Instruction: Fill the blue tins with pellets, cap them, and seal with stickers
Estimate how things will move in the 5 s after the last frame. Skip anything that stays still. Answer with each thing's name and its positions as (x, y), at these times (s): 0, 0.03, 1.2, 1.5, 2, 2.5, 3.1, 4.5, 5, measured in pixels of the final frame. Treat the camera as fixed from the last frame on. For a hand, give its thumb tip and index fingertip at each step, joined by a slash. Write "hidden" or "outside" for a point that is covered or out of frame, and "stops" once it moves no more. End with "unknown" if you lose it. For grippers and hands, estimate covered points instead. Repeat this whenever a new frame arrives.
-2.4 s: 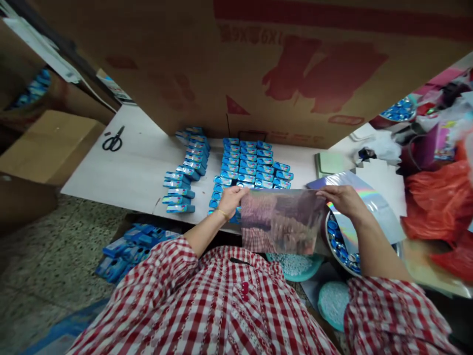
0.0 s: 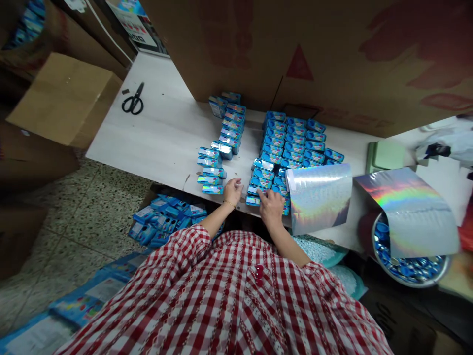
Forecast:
holographic sticker sheet: (319, 198) (319, 198) (318, 204) (322, 200) (322, 200) (322, 200) (313, 207) (320, 202) (313, 207)
holographic sticker strip: hidden hidden (308, 184) (276, 183) (255, 187) hidden hidden hidden hidden
left hand: (243, 186)/(243, 180) (245, 184)/(245, 179) (288, 169)/(290, 170) (270, 183)/(266, 176) (250, 177)/(248, 171) (273, 171)/(274, 166) (296, 173)/(292, 175) (248, 169)/(249, 165) (301, 180)/(301, 178)
right hand: (262, 198)/(258, 191) (263, 199)/(258, 191) (320, 185)/(319, 189) (286, 182)/(286, 187) (263, 181)/(264, 185) (291, 185)/(285, 178) (305, 184)/(299, 181) (266, 179)/(262, 173) (312, 179)/(307, 174)

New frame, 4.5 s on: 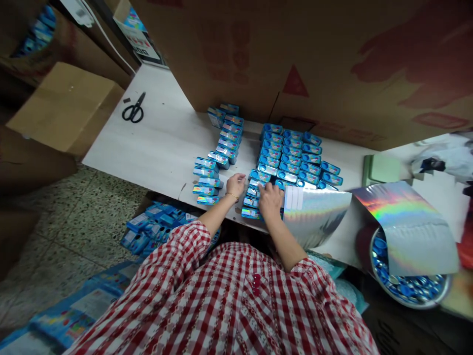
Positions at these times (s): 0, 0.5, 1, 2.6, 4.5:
holographic sticker sheet: (316, 216) (309, 221) (311, 216) (303, 217) (307, 226)
left hand: (245, 179)/(246, 176) (297, 192)/(297, 190) (292, 185)/(293, 186) (278, 180)/(279, 175) (288, 180)/(294, 183)
right hand: (262, 191)/(258, 184) (309, 192)/(304, 186) (326, 205)/(322, 205) (326, 192)/(321, 186) unknown

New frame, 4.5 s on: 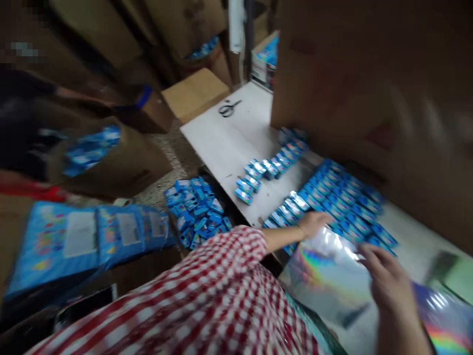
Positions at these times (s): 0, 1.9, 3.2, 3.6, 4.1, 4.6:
holographic sticker sheet: (331, 276) (329, 262) (344, 259) (338, 248) (353, 247) (353, 247)
holographic sticker strip: hidden hidden hidden (347, 220) (311, 191) (308, 195)
left hand: (329, 219)/(335, 227) (340, 242)/(339, 239) (330, 223)/(336, 224) (329, 203)/(332, 205) (305, 187)/(306, 179) (302, 188)/(305, 181)

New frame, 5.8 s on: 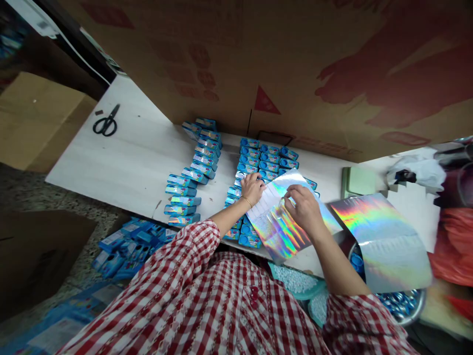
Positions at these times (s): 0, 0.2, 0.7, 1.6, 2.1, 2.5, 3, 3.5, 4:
holographic sticker sheet: (285, 217) (278, 219) (286, 213) (278, 216) (277, 221) (281, 225) (285, 228) (277, 218) (277, 218)
holographic sticker strip: (282, 201) (268, 186) (241, 171) hidden hidden hidden hidden hidden hidden
holographic sticker strip: hidden hidden hidden hidden hidden hidden (289, 195) (245, 173) (244, 159)
left hand: (266, 187)/(264, 189) (254, 176)/(260, 180) (234, 168)/(233, 163) (253, 177)/(253, 175) (268, 186)/(266, 189) (269, 186)/(267, 188) (267, 187)/(266, 188) (241, 172)/(239, 166) (238, 158)/(238, 151)
right hand: (285, 196)/(284, 198) (280, 185)/(279, 188) (250, 170)/(250, 174) (276, 179)/(270, 171) (279, 191)/(273, 185) (280, 193)/(271, 186) (287, 195)/(288, 194) (252, 171)/(255, 176) (251, 158)/(252, 161)

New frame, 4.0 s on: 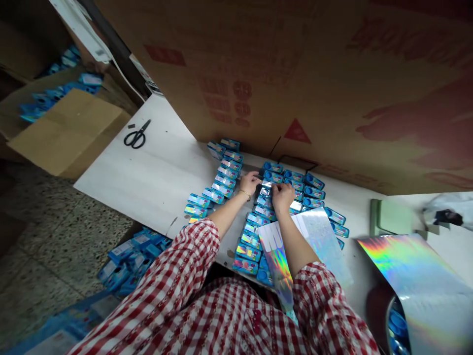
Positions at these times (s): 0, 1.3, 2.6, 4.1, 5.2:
holographic sticker sheet: (307, 254) (300, 267) (296, 268) (295, 269) (289, 258)
left hand: (260, 181)/(261, 174) (292, 217)/(290, 218) (277, 194)/(274, 190) (297, 228)/(294, 228) (295, 208)/(292, 198)
right hand: (274, 183)/(274, 186) (307, 224)/(300, 219) (290, 196)/(291, 199) (315, 228)/(310, 221) (311, 207)/(312, 210)

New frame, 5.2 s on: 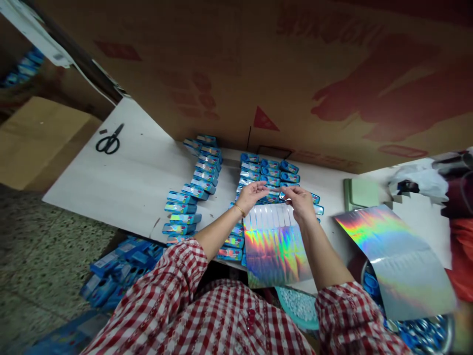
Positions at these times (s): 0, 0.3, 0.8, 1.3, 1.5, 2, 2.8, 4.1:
holographic sticker sheet: (276, 245) (276, 245) (276, 245) (276, 245) (276, 245) (276, 245) (282, 246) (301, 252)
row of blue tins: (241, 200) (241, 200) (241, 200) (241, 205) (237, 205) (224, 199) (222, 199) (227, 203)
holographic sticker strip: (274, 188) (252, 167) (247, 156) hidden hidden hidden hidden hidden
left hand: (269, 191)/(267, 183) (245, 171)/(244, 161) (239, 157)/(238, 149) (250, 203)/(250, 188) (249, 209)/(247, 193) (235, 226)/(229, 202) (231, 242)/(231, 222) (322, 239)/(315, 230)
right hand: (281, 186)/(284, 191) (262, 167)/(262, 171) (255, 156)/(255, 158) (246, 168)/(247, 156) (240, 168)/(244, 156) (241, 192)/(241, 178) (283, 219)/(279, 216) (339, 237)/(332, 232)

